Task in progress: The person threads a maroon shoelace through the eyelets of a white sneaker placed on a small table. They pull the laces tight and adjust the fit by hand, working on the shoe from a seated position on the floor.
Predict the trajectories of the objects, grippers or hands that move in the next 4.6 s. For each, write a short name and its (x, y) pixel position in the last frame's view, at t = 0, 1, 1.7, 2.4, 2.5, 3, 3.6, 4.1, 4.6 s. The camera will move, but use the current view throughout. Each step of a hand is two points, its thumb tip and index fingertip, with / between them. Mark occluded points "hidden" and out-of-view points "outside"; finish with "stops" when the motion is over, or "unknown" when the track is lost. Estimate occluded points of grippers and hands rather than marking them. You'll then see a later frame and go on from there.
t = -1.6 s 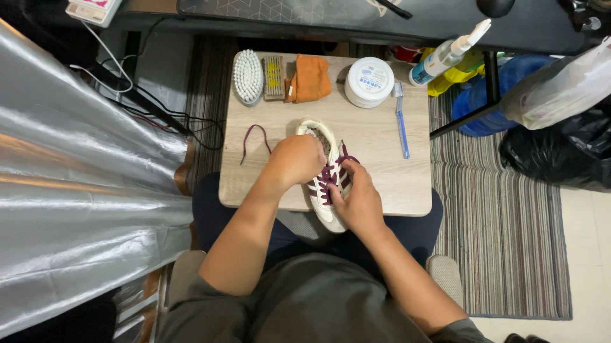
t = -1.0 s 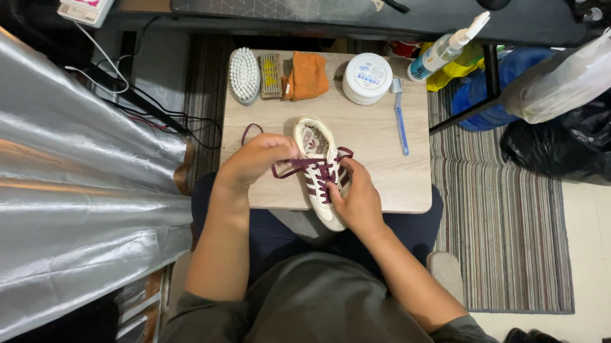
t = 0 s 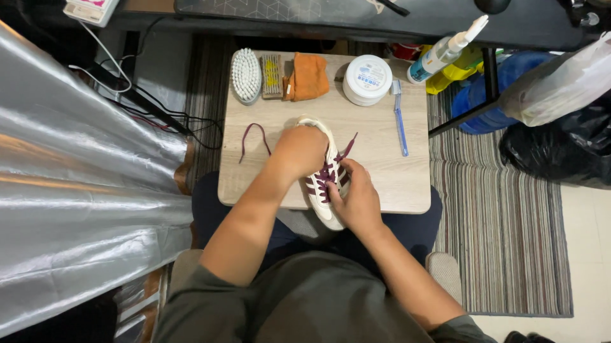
maroon shoelace: (325, 174) (311, 164) (316, 162) (319, 170) (317, 171) (316, 172) (321, 168) stops
left hand: (319, 155)/(316, 152) (247, 141)/(248, 147) (300, 108)/(280, 61) (304, 161)/(311, 156) (305, 160)/(311, 156) (303, 166)/(308, 157) (301, 167)/(305, 162) stops
right hand: (328, 185)/(344, 162) (328, 185)/(345, 161) (331, 184)/(340, 164) (324, 167)/(323, 155) (316, 165)/(313, 159) (323, 166)/(312, 162) (347, 148)/(344, 144) (322, 163)/(314, 157) (340, 149)/(338, 147)

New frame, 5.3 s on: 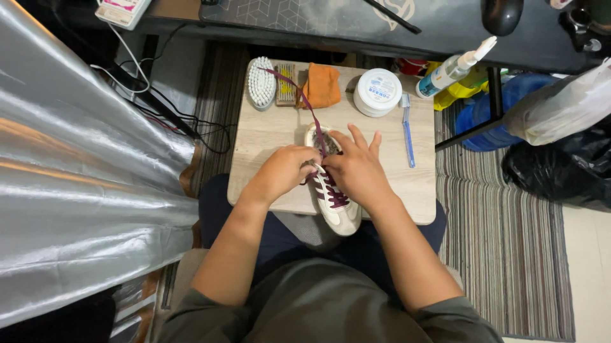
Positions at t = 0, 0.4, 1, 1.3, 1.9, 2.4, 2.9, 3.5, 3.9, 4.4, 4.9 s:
left hand: (314, 170)/(318, 165) (313, 170)/(317, 165) (314, 172)/(316, 166) (312, 172)/(320, 164) (316, 172)/(319, 168) (177, 157)/(183, 161) (223, 145)/(224, 137) (331, 183)/(331, 152) (333, 181)/(330, 151) (329, 178)/(329, 153) (322, 170)/(325, 156)
right hand: (329, 169)/(324, 164) (343, 156)/(342, 156) (424, 136)/(425, 137) (413, 167)/(413, 164) (355, 176)/(355, 167) (335, 181)/(334, 174) (336, 177)/(337, 174) (338, 173)/(339, 171) (351, 170)/(351, 167) (336, 167)/(335, 160) (335, 169)/(335, 166)

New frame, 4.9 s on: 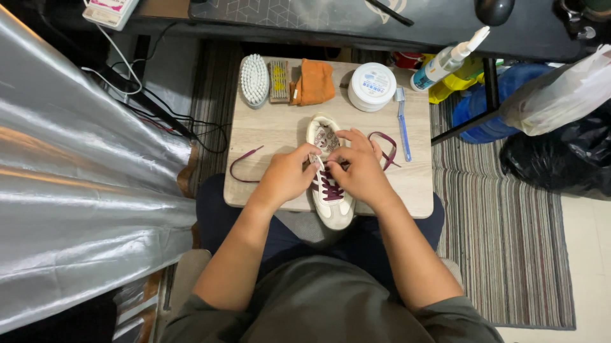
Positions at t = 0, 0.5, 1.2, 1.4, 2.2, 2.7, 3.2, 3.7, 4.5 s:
maroon shoelace: (330, 179) (335, 172) (332, 181) (335, 177) (336, 173) (333, 181) (355, 169) (353, 168) (343, 177)
left hand: (316, 168)/(320, 153) (318, 166)/(322, 154) (317, 167)/(322, 153) (316, 169)/(322, 155) (317, 169)/(322, 154) (316, 169)/(321, 155) (315, 169)/(321, 158) (327, 172)/(319, 160) (334, 170)/(333, 167)
right hand: (329, 166)/(330, 163) (362, 160)/(361, 146) (334, 165)/(332, 166) (345, 164)/(340, 164) (353, 152)/(352, 141) (330, 166)/(330, 166) (425, 129)/(420, 136) (399, 140)/(397, 142) (341, 159)/(346, 158)

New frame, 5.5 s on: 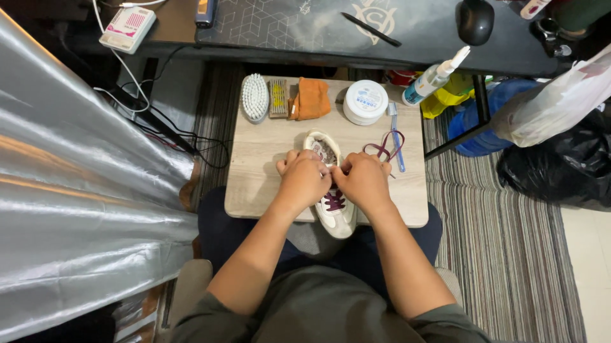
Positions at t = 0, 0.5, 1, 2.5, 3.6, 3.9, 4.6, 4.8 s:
right hand: (335, 169)/(345, 172) (335, 167)/(345, 174) (331, 167)/(342, 172) (336, 171)/(343, 173) (335, 168)/(344, 172) (339, 167)/(347, 173) (347, 179)/(344, 161) (340, 176)/(337, 165)

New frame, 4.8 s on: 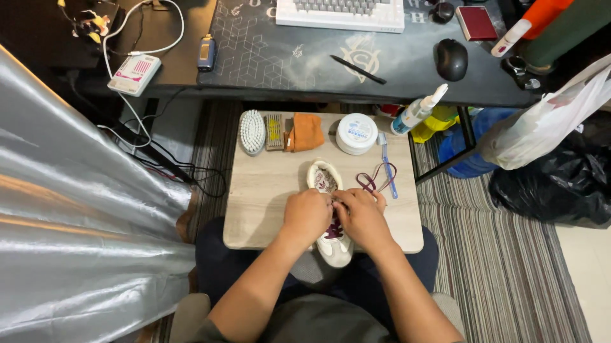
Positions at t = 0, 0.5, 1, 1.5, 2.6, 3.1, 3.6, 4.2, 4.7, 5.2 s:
left hand: (332, 205)/(328, 208) (300, 203)/(303, 205) (313, 206)/(316, 203) (293, 208)/(296, 203) (330, 206)/(330, 207) (297, 209)/(295, 209) (294, 205)/(297, 189) (335, 207)/(334, 205) (318, 210)/(318, 210) (265, 196)/(268, 194)

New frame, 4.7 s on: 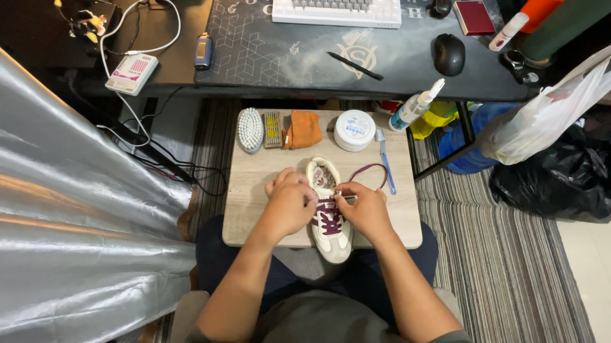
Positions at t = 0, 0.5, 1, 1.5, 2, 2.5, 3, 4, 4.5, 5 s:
maroon shoelace: (328, 212) (326, 212) (325, 212) (328, 213) (329, 213) (331, 210) (339, 204) (336, 190) stops
left hand: (314, 206)/(314, 206) (261, 192)/(264, 190) (262, 184)/(251, 162) (309, 212)/(307, 208) (283, 169)/(281, 158) (325, 155)/(329, 132) (327, 206)/(332, 199) (318, 205)/(321, 193) stops
right hand: (335, 196)/(334, 189) (336, 197)/(335, 187) (336, 196)/(334, 185) (344, 218)/(341, 201) (342, 219)/(344, 206) (351, 210)/(357, 220) (386, 175)/(377, 157) (323, 217)/(326, 209) stops

